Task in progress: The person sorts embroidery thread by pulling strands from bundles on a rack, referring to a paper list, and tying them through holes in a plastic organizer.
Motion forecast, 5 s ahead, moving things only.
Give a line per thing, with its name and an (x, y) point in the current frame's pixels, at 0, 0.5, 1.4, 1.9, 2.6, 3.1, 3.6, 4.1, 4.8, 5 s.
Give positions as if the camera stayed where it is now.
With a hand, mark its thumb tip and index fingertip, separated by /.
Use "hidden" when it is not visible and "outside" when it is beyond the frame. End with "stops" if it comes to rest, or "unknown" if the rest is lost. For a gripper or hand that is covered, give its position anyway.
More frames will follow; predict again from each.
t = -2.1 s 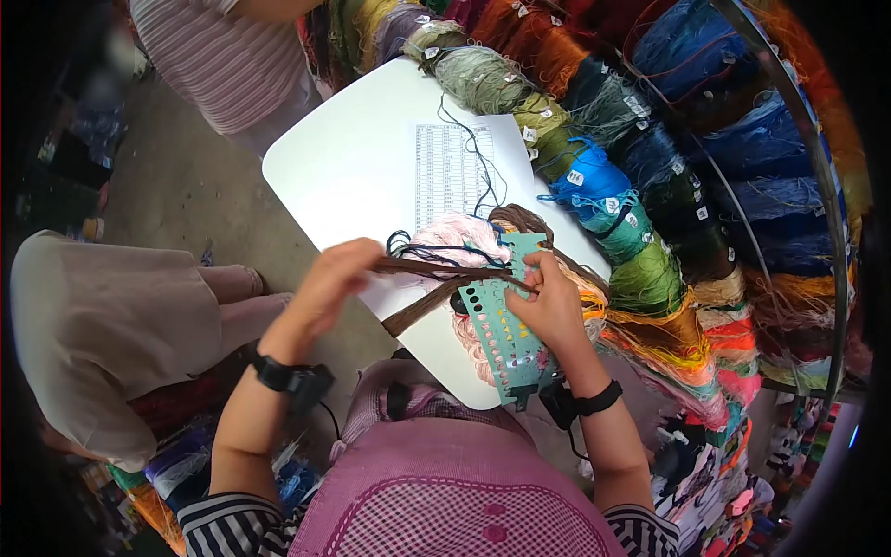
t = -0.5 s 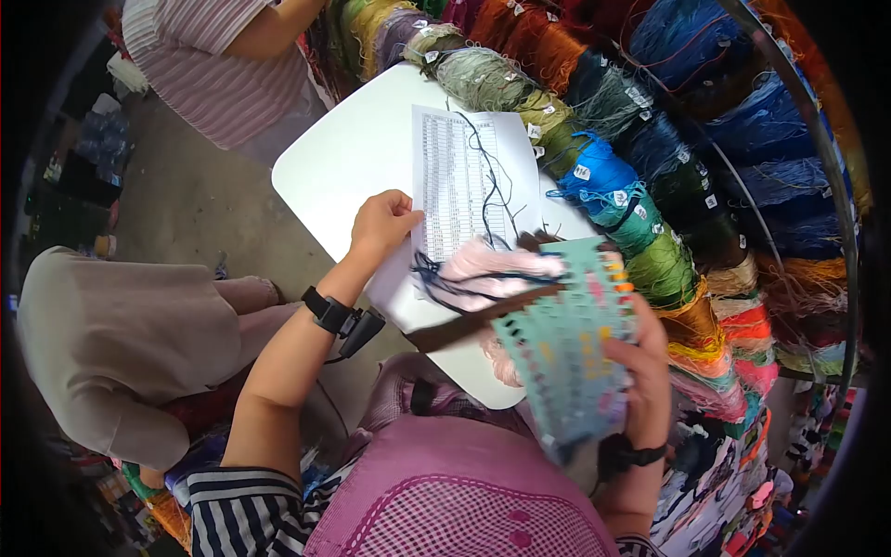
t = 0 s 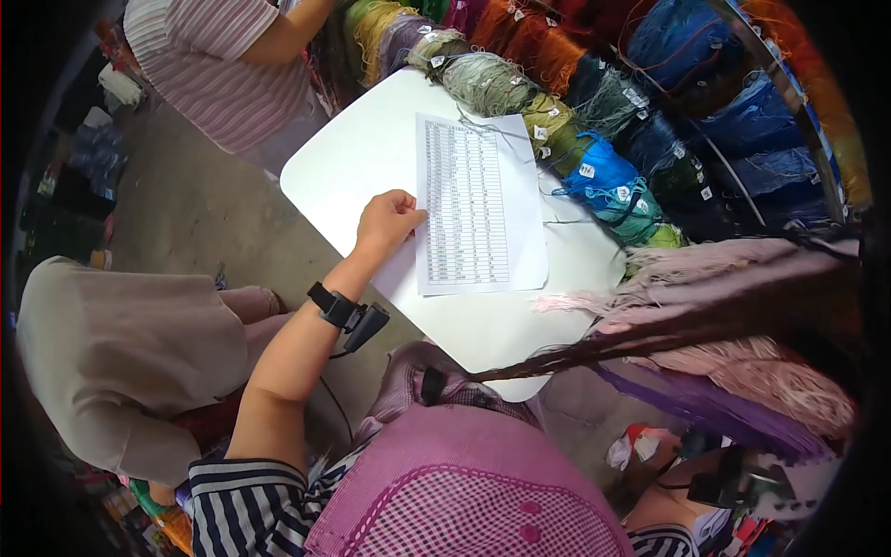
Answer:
teal plastic thread organizer: (710, 386) (815, 435) (616, 301) (602, 299) (565, 303) (572, 361) stops
brown thread skein: (668, 331) (692, 255) (535, 240) (528, 243) (540, 241) hidden hidden hidden hidden hidden
printed paper list: (479, 205) (489, 188) stops
left hand: (423, 215)/(418, 216) (421, 215)/(418, 216) (421, 216)/(413, 198) (423, 239)/(434, 226) (467, 240)/(475, 220) (755, 402)/(752, 392) (764, 332)/(769, 328) (766, 324)/(769, 320) (768, 328)/(773, 327) (768, 328)/(774, 328)
right hand: (814, 418)/(826, 373) (826, 395)/(830, 355) (659, 305)/(673, 273) (641, 303)/(653, 275) (589, 306)/(625, 280) (694, 386)/(699, 377) (760, 379)/(760, 375) (763, 330)/(761, 336) stops

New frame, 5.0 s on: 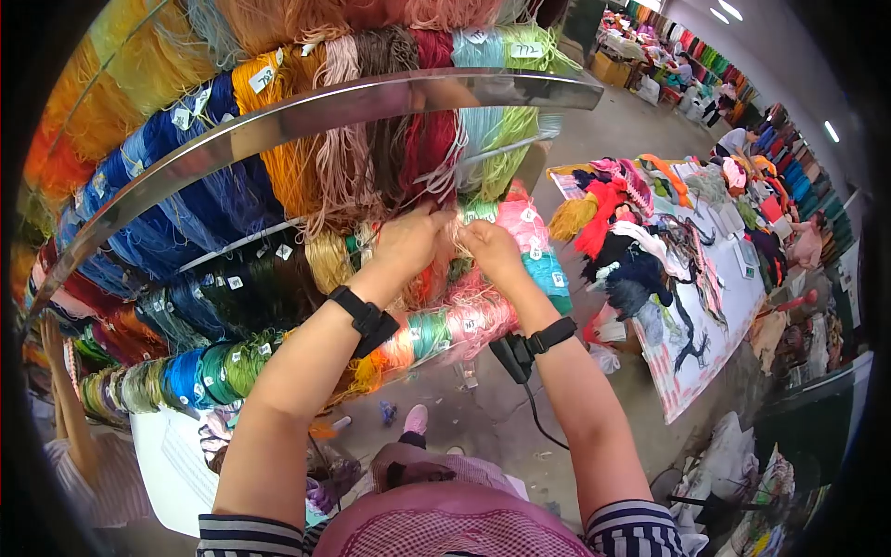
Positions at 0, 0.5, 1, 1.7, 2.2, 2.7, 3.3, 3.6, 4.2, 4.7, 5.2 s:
pale peach thread strands: (455, 234) (595, 334) (616, 383) (514, 285) (546, 298) (622, 455) (558, 341) (518, 261) (501, 239) stops
left hand: (439, 233)/(452, 215) (438, 237)/(452, 216) (457, 227)/(442, 228) (459, 268)/(453, 271) (474, 246)/(462, 243) (467, 228)/(454, 224) (461, 249)/(455, 258) (469, 289)/(463, 291) (446, 238)/(446, 228) (429, 239)/(434, 227) (444, 238)/(458, 206)
right hand: (458, 234)/(458, 241) (687, 404)/(685, 411) (665, 397)/(660, 398) (506, 267)/(488, 263) (556, 303)/(554, 308) (686, 469)/(686, 473) (556, 283)/(539, 279) (448, 238)/(452, 241) (462, 236)/(459, 243) (463, 234)/(462, 244) (469, 234)/(475, 243)

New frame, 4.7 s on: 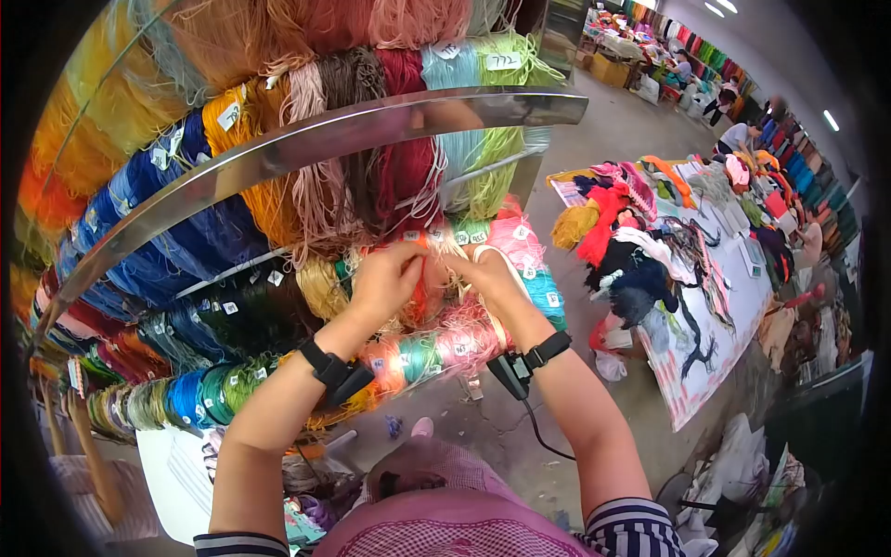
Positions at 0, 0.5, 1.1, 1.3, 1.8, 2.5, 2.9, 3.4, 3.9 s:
pale peach thread strands: (487, 255) (489, 257) (658, 425) (665, 493) (552, 516) (340, 553) (293, 556) outside outside
left hand: (416, 263)/(422, 251) (433, 260)/(447, 227) (431, 264)/(448, 228) (544, 353)/(520, 363) (539, 531)/(577, 486) (320, 545)/(346, 540) (280, 554)/(305, 553) outside outside
right hand: (452, 256)/(452, 266) (458, 256)/(466, 264) (716, 461)/(713, 467) (668, 472)/(666, 480) (568, 506)/(540, 500) outside/(344, 550) outside outside outside

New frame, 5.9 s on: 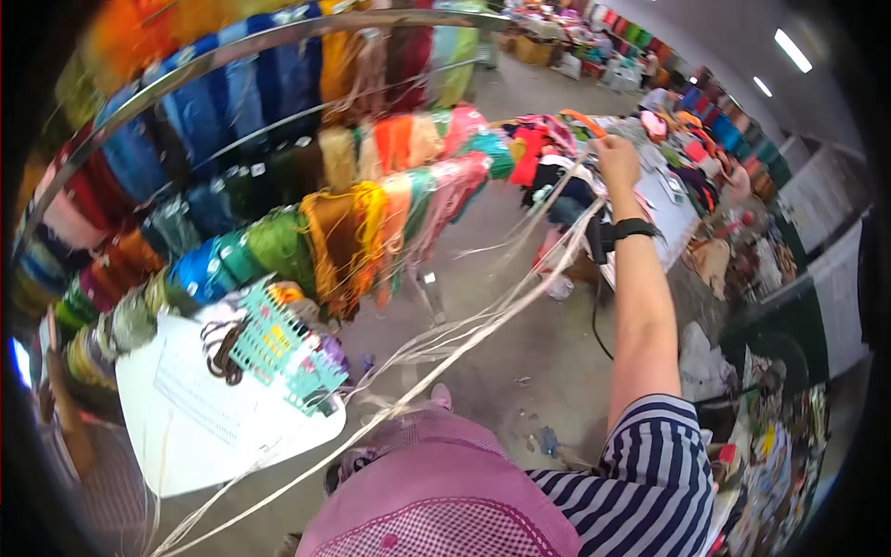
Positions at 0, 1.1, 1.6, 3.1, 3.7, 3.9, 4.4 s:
teal plastic thread organizer: (284, 351) (286, 362) (279, 359) (264, 383) (270, 381) (260, 385) (219, 401)
pale peach thread strands: hidden (216, 370) (224, 355) (185, 385) (158, 431) (138, 434) (138, 434)
pale peach thread strands, second bunch: hidden hidden hidden hidden (149, 491) (155, 466) (214, 405)

